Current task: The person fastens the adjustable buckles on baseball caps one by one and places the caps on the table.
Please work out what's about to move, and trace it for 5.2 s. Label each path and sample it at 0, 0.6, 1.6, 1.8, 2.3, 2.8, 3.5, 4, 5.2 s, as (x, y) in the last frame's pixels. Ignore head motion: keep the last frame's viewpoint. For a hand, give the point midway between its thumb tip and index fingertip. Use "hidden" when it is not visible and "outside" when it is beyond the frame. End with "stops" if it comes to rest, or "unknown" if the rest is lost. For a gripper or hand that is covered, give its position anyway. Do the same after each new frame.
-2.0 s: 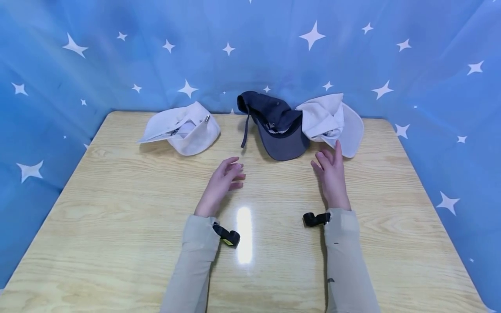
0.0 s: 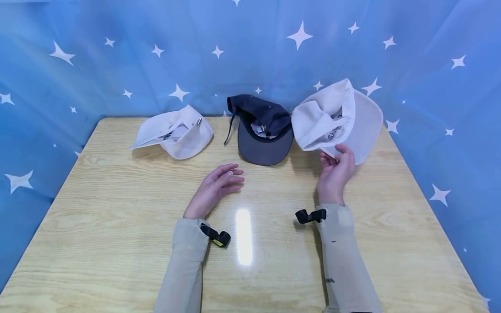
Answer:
white baseball cap with black lettering: (337, 120) (306, 119) (259, 158) (260, 159) (263, 169) (262, 171) (259, 179) (261, 180) (262, 183)
left hand: (240, 170) (240, 170) (239, 173) (240, 174) (239, 175) (240, 176) (244, 179) (246, 184) (247, 186)
right hand: (343, 151) (329, 155) (294, 160) (296, 153) (311, 147) (288, 149) (272, 152) (273, 156) (266, 157)

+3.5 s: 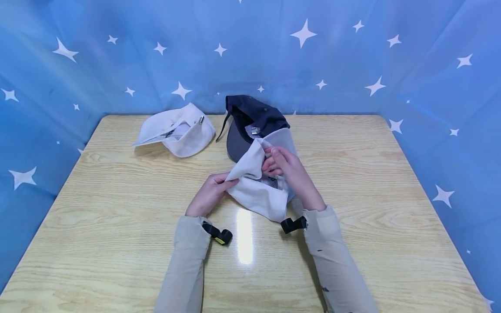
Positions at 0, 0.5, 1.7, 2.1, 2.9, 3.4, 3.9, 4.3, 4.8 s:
white baseball cap with black lettering: (261, 178) (263, 179) (265, 182) (265, 182) (260, 169) (258, 159) (262, 163) (262, 169) (259, 171)
left hand: (246, 178) (248, 183) (249, 185) (249, 184) (245, 176) (242, 170) (240, 167) (243, 174) (239, 170)
right hand: (275, 151) (275, 155) (269, 156) (269, 156) (277, 148) (280, 156) (294, 173) (298, 174) (301, 173)

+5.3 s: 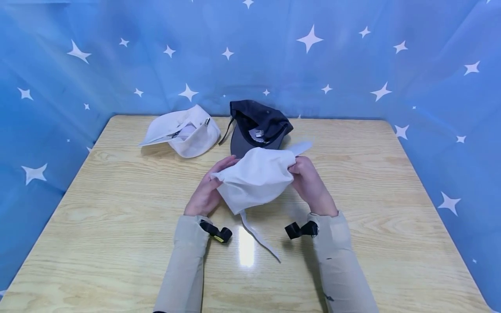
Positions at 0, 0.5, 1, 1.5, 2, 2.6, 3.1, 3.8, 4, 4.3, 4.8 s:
white baseball cap with black lettering: (257, 176) (258, 174) (261, 175) (266, 176) (266, 173) (267, 171) (268, 170) (273, 166) (275, 165) stops
right hand: (298, 173) (304, 167) (300, 158) (308, 148) (306, 151) (305, 152) (307, 151) (310, 152) stops

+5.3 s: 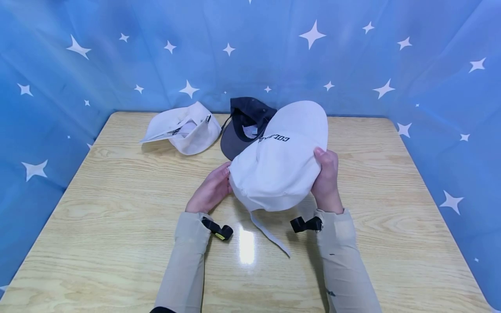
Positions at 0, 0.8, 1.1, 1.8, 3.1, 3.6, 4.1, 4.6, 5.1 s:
white baseball cap with black lettering: (279, 159) (258, 152) (251, 154) stops
left hand: (241, 166) (227, 159) (223, 154) (215, 151) (221, 153) stops
right hand: (316, 151) (292, 148) (283, 152) (289, 144) (279, 154) (279, 152) stops

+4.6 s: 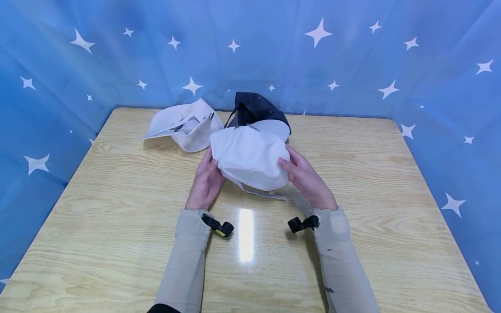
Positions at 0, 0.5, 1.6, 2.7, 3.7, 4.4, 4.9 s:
right hand: (285, 150) (286, 150) (281, 174) (269, 197) (275, 171) (271, 176) (270, 178)

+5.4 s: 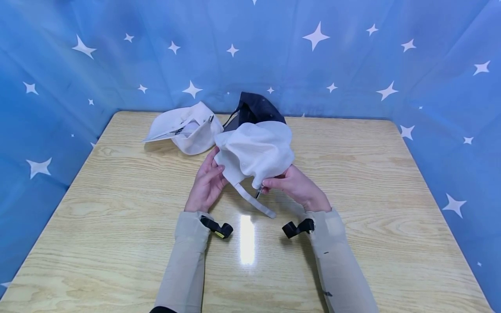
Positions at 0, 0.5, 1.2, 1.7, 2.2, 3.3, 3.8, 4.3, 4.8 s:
left hand: (228, 156) (229, 156) (229, 155) (228, 155) (228, 154) (228, 155) (227, 163) (223, 168) (239, 174)
right hand: (268, 179) (266, 180) (264, 182) (263, 182) (263, 183) (264, 176) (264, 169) stops

